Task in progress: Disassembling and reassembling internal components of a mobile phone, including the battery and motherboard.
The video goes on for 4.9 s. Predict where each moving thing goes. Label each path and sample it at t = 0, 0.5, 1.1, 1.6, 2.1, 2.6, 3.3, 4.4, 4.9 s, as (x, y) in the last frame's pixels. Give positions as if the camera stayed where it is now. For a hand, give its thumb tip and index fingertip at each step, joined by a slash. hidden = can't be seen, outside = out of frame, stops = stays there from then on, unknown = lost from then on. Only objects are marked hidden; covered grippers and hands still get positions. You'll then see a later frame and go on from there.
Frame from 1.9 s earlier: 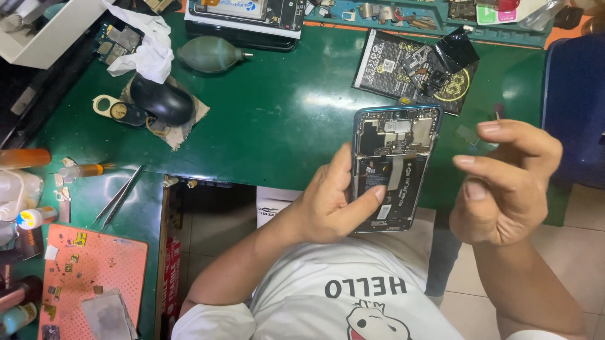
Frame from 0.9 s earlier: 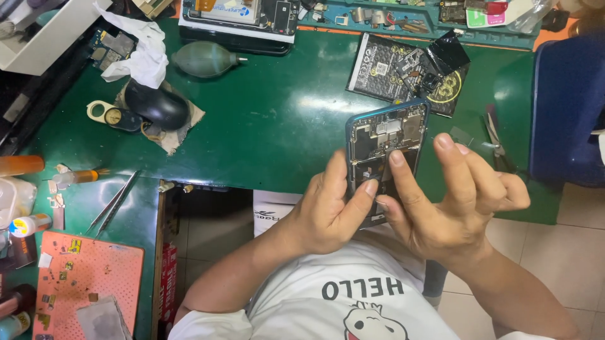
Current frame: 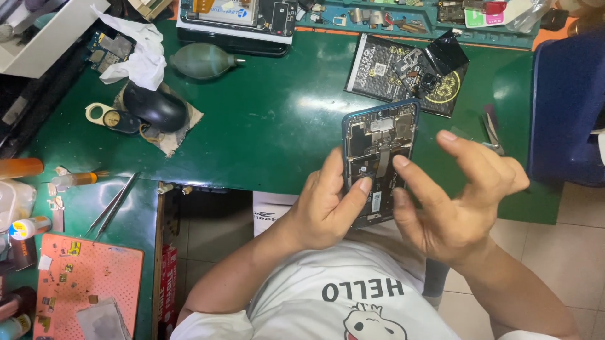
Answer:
opened blue smartphone: (378, 164) (381, 164) (384, 168) (385, 167) (382, 166) (381, 165) (380, 171) (364, 164) (363, 159)
phone motherboard: (381, 130) (385, 133) (390, 138) (392, 142) (390, 142) (384, 138) (382, 143) (360, 124) (357, 122)
left hand: (364, 181)/(370, 147) (366, 185)/(371, 153) (369, 189)/(374, 152) (370, 194)/(374, 159) (371, 193)/(375, 156) (368, 188)/(371, 158) (363, 176)/(366, 161) (350, 163)/(357, 141) (366, 187)/(355, 141)
right hand: (405, 192)/(399, 163) (388, 194)/(375, 163) (389, 167)/(396, 161) (384, 169)/(391, 166) (387, 179)/(387, 167) (385, 212)/(380, 165) (380, 216)/(376, 168) (412, 203)/(430, 156) (395, 190)/(397, 163)

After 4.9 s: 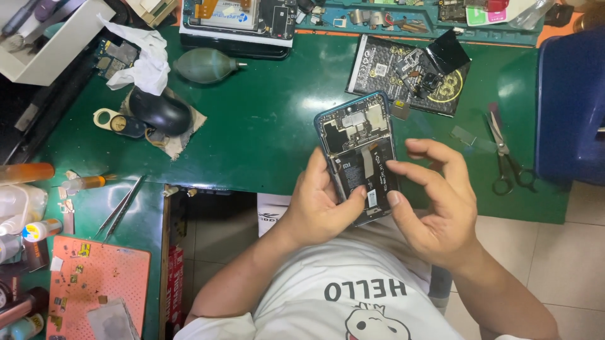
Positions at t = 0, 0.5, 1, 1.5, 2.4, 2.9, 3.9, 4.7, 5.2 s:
opened blue smartphone: (361, 160) (361, 165) (358, 156) (367, 152) (375, 152) (362, 163) (361, 164) (317, 138) (335, 142)
phone motherboard: (354, 124) (355, 127) (353, 119) (366, 116) (375, 111) (361, 128) hidden hidden hidden
purple plastic film strip: hidden hidden hidden hidden hidden hidden (454, 115) (405, 128) (487, 122)
left hand: (365, 188)/(353, 142) (375, 208)/(354, 152) (356, 187)/(351, 142) (355, 170)/(358, 157) (357, 180)/(364, 161) (348, 182)/(354, 164) (344, 183)/(351, 159) (304, 143)/(310, 123) (321, 142)/(327, 124)
right hand: (394, 191)/(395, 164) (402, 191)/(406, 199) (389, 189)/(389, 176) (396, 183)/(393, 173) (397, 177)/(392, 162) (384, 197)/(377, 173) (387, 146)/(404, 116) (375, 203)/(389, 144) (447, 162)/(475, 139)

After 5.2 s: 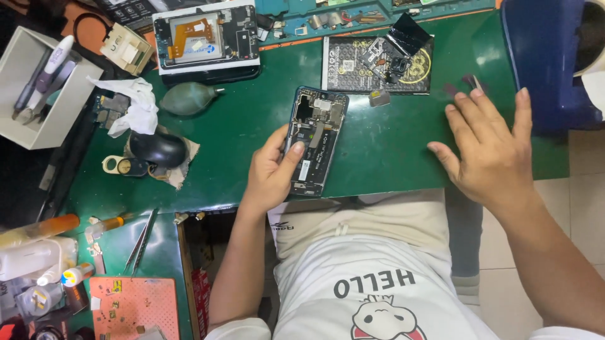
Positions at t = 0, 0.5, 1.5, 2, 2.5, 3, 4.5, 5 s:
opened blue smartphone: (313, 143) (339, 159) (339, 156) (332, 143) (314, 133) (315, 140) (322, 145) (326, 143)
phone motherboard: hidden (343, 134) (356, 132) (358, 119) (361, 105) (376, 56) (374, 51) (379, 43)
purple plastic film strip: (454, 93) (466, 101) (466, 101) (466, 101) (466, 101) hidden hidden hidden
left hand: (299, 145)/(304, 127) (330, 179)/(327, 156) (332, 178)/(323, 160) (320, 166)/(309, 146) (305, 150)/(295, 127) (300, 138)/(295, 122) (307, 165)/(292, 148) (314, 161)/(309, 143)
right hand: (427, 139)/(449, 111) (366, 136)/(377, 108) (363, 137)/(367, 102) (355, 123)/(371, 83) (356, 120)/(368, 104) (400, 58)/(417, 50) (395, 38)/(407, 32) (402, 28)/(415, 26)

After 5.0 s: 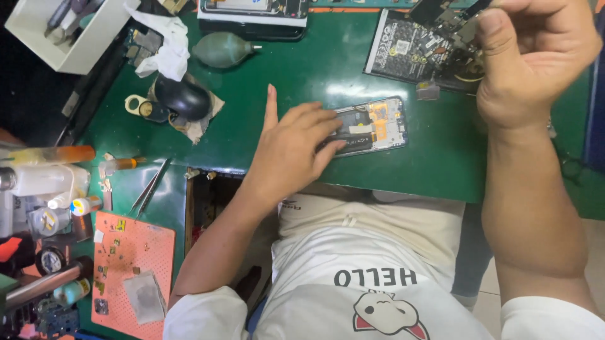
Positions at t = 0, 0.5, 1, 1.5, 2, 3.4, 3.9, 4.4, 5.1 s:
phone motherboard: (452, 24) (378, 4) (378, 9) (384, 28) (393, 28) outside (405, 7) (401, 43) (403, 33)
left hand: (343, 145)/(342, 124) (385, 11)/outside (378, 24)/outside (386, 30)/(382, 21) (382, 38)/(374, 40) (367, 25)/outside (375, 36)/outside (393, 40)/outside (396, 37)/outside
right hand: (487, 8)/(502, 10) outside (465, 53)/(469, 29) (456, 67)/(471, 43) (453, 63)/(470, 44) (415, 91)/(416, 85) (428, 61)/(434, 30) (435, 46)/(432, 31) (446, 32)/(433, 17)

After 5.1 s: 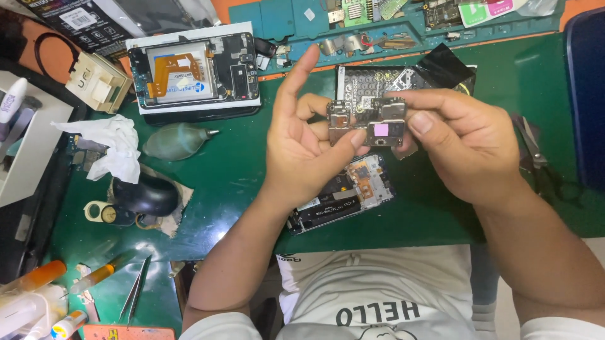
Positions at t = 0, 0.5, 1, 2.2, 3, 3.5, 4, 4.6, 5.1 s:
phone motherboard: (367, 123) (365, 123) (347, 105) (343, 106) (335, 114) (311, 86) (325, 92) (320, 92) (317, 90)
small metal shield plate: (405, 151) (405, 151) (401, 151) (421, 187) (420, 207) (378, 96) (365, 117) (367, 120) (362, 122)
left hand: (361, 135)/(308, 55) (364, 138)/(323, 62) (344, 119)/(309, 55) (341, 120)/(310, 56) (329, 120)/(303, 56) (299, 96)/(309, 81) (354, 135)/(324, 79) (352, 133)/(316, 72) (352, 143)/(309, 74)
right hand: (414, 119)/(395, 96) (411, 125)/(403, 101) (414, 159)/(405, 148) (427, 197)/(430, 183) (430, 213)/(442, 211) (379, 110)/(396, 100) (377, 125)/(381, 91) (377, 132)/(387, 98) (373, 128)/(384, 120)

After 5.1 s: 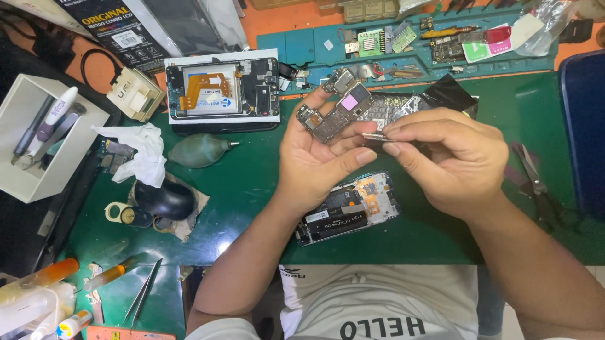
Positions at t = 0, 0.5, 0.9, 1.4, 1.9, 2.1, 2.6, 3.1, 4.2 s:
phone motherboard: (336, 108) (333, 108) (338, 109) (347, 114) (348, 114) (348, 115) (355, 119) (362, 126) (366, 143)
small metal shield plate: (375, 137) (405, 142) (404, 142) (398, 124) (418, 123) (400, 131) (385, 133) (378, 134) (390, 133)
left hand: (365, 156)/(329, 93) (355, 143)/(328, 93) (339, 130)/(332, 96) (337, 128)/(346, 103) (339, 128)/(348, 105) (339, 127)/(347, 105) (347, 132)/(359, 114) (357, 144)/(367, 149) (369, 148)/(374, 134)
right hand: (385, 143)/(395, 136) (398, 143)/(404, 135) (400, 143)/(405, 122) (406, 128)/(413, 110) (407, 130)/(407, 100) (413, 119)/(416, 111) (394, 132)/(401, 117) (388, 135)/(401, 121) (387, 144)/(410, 125)

